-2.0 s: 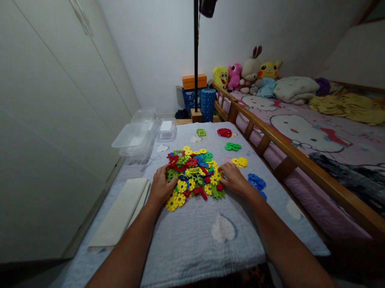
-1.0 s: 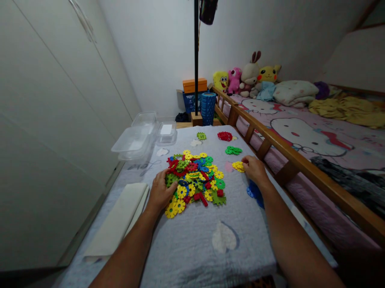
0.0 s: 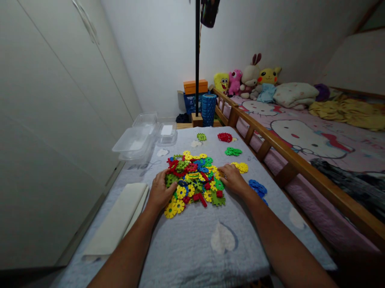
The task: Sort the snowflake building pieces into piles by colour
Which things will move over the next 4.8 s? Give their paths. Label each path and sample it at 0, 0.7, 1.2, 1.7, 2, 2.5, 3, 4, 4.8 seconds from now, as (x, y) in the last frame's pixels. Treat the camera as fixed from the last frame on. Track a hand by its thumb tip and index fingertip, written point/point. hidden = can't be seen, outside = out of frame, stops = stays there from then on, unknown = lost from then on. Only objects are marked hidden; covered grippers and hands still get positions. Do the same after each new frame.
yellow snowflake piece: (218, 174) (243, 167) (244, 168) (244, 168) (244, 168) hidden hidden hidden hidden
green snowflake piece: (220, 185) (220, 185) (220, 185) (220, 185) (218, 184) (233, 161) (235, 151) (235, 151) hidden
green snowflake piece: hidden hidden hidden hidden (209, 161) (209, 161) (209, 161) (209, 164) (229, 146)
right hand: (221, 177)/(217, 173) (250, 166)/(247, 166) (251, 179)/(250, 178) (247, 182)/(244, 179) (222, 185)/(219, 183) (237, 162)/(237, 161) (241, 150)/(238, 150) (213, 166)/(208, 162) (232, 144)/(228, 144)

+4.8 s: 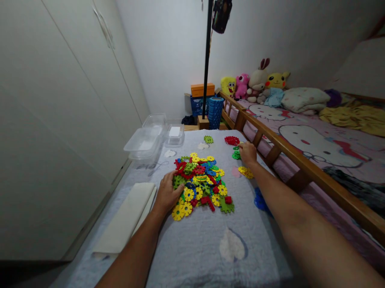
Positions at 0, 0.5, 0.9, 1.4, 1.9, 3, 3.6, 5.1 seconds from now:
yellow snowflake piece: hidden hidden hidden (212, 160) (233, 158) hidden (247, 171) hidden
right hand: (240, 148)/(236, 148) (236, 154)/(231, 151) (214, 164)/(208, 158) (214, 163)/(211, 157) (234, 159)/(230, 160) (232, 171)/(226, 166) (218, 169)/(211, 165) (235, 192)/(231, 189)

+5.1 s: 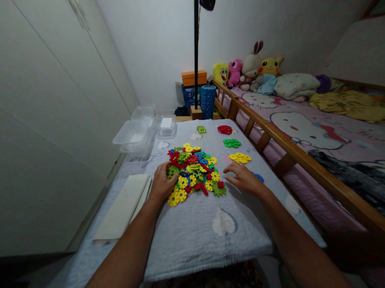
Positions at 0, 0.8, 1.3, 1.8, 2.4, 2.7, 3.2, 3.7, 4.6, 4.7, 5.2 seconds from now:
small red building piece: (221, 185) (226, 152) (233, 133) (231, 132) hidden hidden hidden hidden hidden hidden hidden
left hand: (176, 174)/(173, 163) (175, 172)/(173, 164) (174, 172)/(172, 164) (174, 172)/(173, 164) (174, 172)/(173, 164) (175, 172)/(173, 164) (175, 172)/(173, 164) (175, 173)/(174, 164) (174, 171)/(173, 164) (174, 170)/(173, 164) (172, 167)/(172, 164)
right hand: (227, 178)/(223, 175) (222, 156)/(222, 154) (233, 135)/(233, 134) (231, 135)/(230, 131) (227, 133)/(226, 128) (206, 136)/(204, 132) (198, 135)/(199, 130) (217, 136)/(217, 134) (214, 160)/(210, 158) (214, 161)/(210, 159) (211, 161)/(206, 157)

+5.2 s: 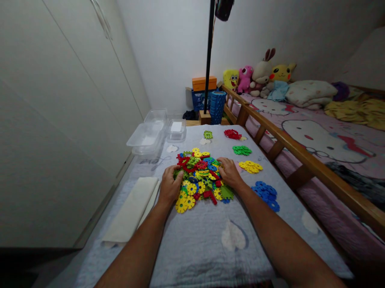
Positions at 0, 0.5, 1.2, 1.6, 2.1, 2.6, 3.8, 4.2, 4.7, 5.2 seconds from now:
green snowflake piece: hidden hidden (226, 161) (241, 149) (242, 149) (242, 149) hidden hidden hidden hidden
blue snowflake piece: hidden hidden hidden hidden hidden (210, 161) (266, 179) (267, 188) hidden hidden
right hand: (220, 168)/(215, 163) (220, 167)/(215, 166) (227, 160)/(225, 158) (245, 148)/(243, 145) (243, 147)/(240, 145) (209, 165)/(205, 158) (267, 178)/(266, 176) (272, 191)/(269, 189) (227, 171)/(221, 168) (215, 166)/(213, 166)

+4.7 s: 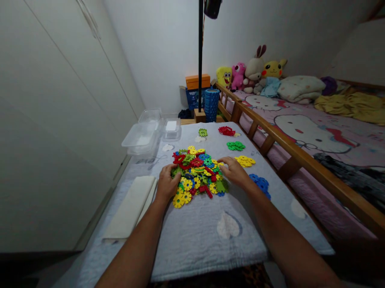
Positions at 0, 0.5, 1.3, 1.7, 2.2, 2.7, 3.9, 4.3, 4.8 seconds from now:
green snowflake piece: hidden (211, 160) (214, 156) (237, 143) (237, 144) (237, 144) hidden hidden hidden
blue snowflake piece: hidden hidden (209, 163) (209, 163) (209, 163) (207, 164) (238, 164) (254, 179) (254, 179)
right hand: (221, 166)/(216, 164) (210, 163)/(209, 162) (215, 156)/(218, 155) (236, 143)/(240, 142) (238, 145)/(240, 143) (207, 161)/(202, 155) (239, 164)/(238, 161) (258, 182)/(255, 183) (229, 170)/(227, 170)

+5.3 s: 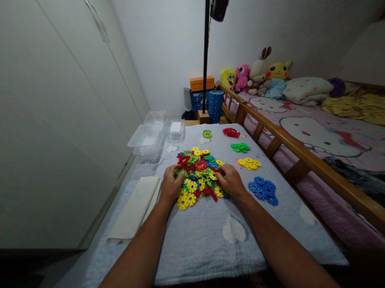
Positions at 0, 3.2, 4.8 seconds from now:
left hand: (182, 172)/(182, 167) (180, 159)/(180, 158) (180, 158)/(181, 155)
right hand: (218, 172)/(217, 174) (227, 144)/(226, 140) (222, 146)/(227, 146)

